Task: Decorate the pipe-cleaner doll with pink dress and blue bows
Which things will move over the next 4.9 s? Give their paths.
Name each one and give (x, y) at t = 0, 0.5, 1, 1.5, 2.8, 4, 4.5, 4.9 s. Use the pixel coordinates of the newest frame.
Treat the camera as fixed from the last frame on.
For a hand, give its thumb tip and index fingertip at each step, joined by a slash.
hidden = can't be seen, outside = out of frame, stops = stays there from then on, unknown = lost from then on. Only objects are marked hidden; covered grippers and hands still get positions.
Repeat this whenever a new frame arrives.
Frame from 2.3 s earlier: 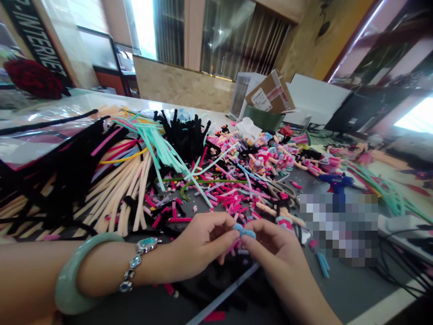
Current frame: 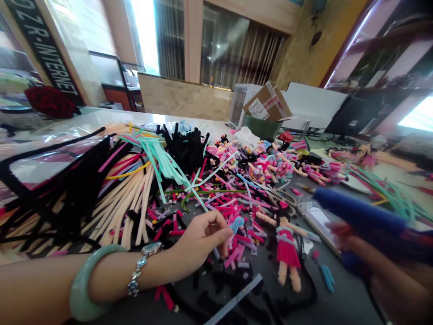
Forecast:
blue hot glue gun: hidden (303, 245) (294, 244) (293, 243) (293, 243) (373, 196) (348, 187) (336, 184)

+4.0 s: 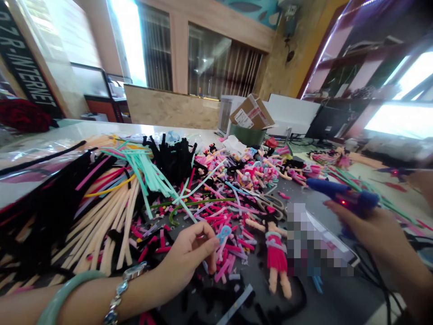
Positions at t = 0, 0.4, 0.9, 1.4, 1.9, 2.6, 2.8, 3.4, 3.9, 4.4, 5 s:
blue hot glue gun: (345, 196) (327, 188) (317, 186) stops
short folded light blue pipe cleaner: (317, 282) (317, 282) (317, 282) (317, 282) (317, 275) (234, 289) (229, 287) (231, 251) (229, 254) (223, 255) (221, 255)
left hand: (222, 237)/(213, 246) (223, 238)/(214, 245) (222, 238)/(214, 246) (222, 238)/(215, 245) (221, 239)/(214, 246) (222, 239)/(213, 248) (223, 241)/(214, 248) (221, 240)/(213, 246) (223, 245)/(214, 251) (224, 248)/(214, 252) (224, 250)/(215, 254)
right hand: (329, 202)/(340, 218) (321, 189)/(317, 198) (314, 188)/(316, 191) (314, 270)/(327, 280) (316, 277)/(327, 285) (236, 305)/(231, 298) (235, 295)/(228, 291) (234, 254)/(236, 254) (239, 253)/(239, 257) (237, 255)/(237, 261) (234, 250)/(234, 259)

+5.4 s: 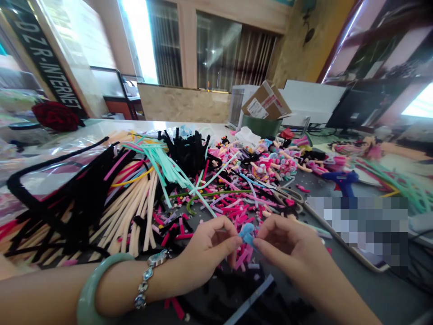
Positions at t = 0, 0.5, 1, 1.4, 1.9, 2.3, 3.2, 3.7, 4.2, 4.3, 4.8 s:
right hand: (255, 241)/(259, 246) (258, 239)/(258, 243) (258, 240)/(257, 245) (259, 238)/(256, 241) (258, 233)/(256, 221) (254, 239)/(255, 215) (251, 241)/(255, 234) (249, 248)/(255, 240) stops

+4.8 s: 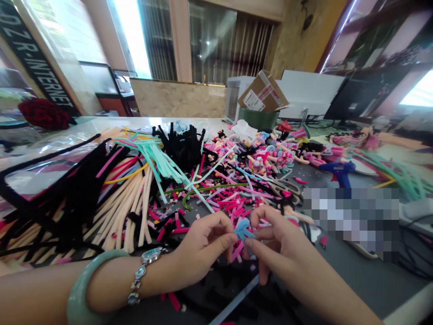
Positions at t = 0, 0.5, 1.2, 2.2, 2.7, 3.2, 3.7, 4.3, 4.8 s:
short folded light blue pipe cleaner: (246, 235) (244, 233) (245, 240) (247, 251) (243, 250) stops
right hand: (243, 237)/(250, 231) (244, 235)/(249, 241) (248, 234)/(251, 244) (242, 238)/(244, 233) (244, 241)/(245, 232) (247, 237)/(246, 223) (249, 236)/(246, 236) (249, 237)/(249, 246) (246, 233)/(243, 234)

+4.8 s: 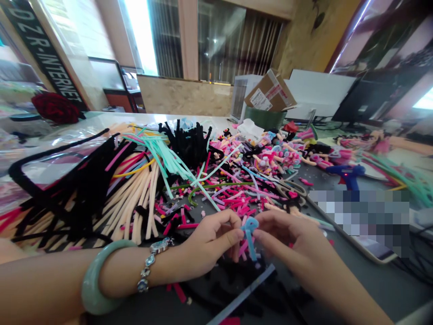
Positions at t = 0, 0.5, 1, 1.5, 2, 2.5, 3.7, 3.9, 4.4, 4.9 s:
light blue pipe-cleaner bow loops: (250, 224) (252, 224) (250, 230) (248, 237) (245, 231) (244, 230) stops
short folded light blue pipe cleaner: (252, 246) (250, 243) (248, 252) (240, 253) (243, 245) (247, 243) hidden hidden hidden hidden
right hand: (253, 232)/(250, 233) (253, 233)/(252, 236) (255, 228)/(253, 229) (253, 236)/(252, 242) (257, 231)/(257, 244) (257, 232)/(257, 244) (258, 236)/(256, 249) stops

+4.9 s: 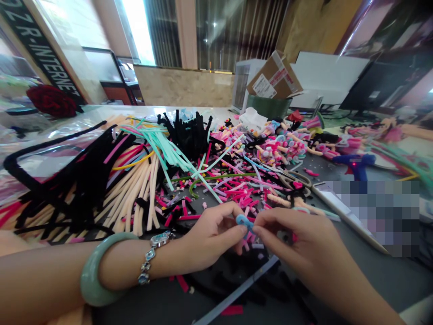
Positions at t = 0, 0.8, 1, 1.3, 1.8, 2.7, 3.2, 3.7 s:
light blue pipe-cleaner bow loops: (244, 221) (246, 220) (248, 219) (249, 220) (249, 221) (251, 215) (243, 204) (239, 203)
blue hot glue gun: (357, 162) (357, 162) (357, 162) (357, 162) (357, 162) (358, 161) (369, 152) hidden
short folded light blue pipe cleaner: hidden hidden (250, 232) (248, 232) (245, 231) (244, 227) (239, 216) (233, 217)
left hand: (251, 226)/(245, 230) (253, 226)/(247, 231) (251, 226)/(247, 230) (253, 229)/(250, 232) (246, 217)/(245, 222) (245, 214)/(238, 220) (238, 201)/(231, 210) (233, 197)/(226, 209)
right hand: (259, 228)/(257, 239) (259, 227)/(258, 241) (262, 223)/(260, 235) (261, 224)/(260, 236) (258, 226)/(256, 236) (355, 168)/(369, 182) (369, 156)/(372, 169) unknown

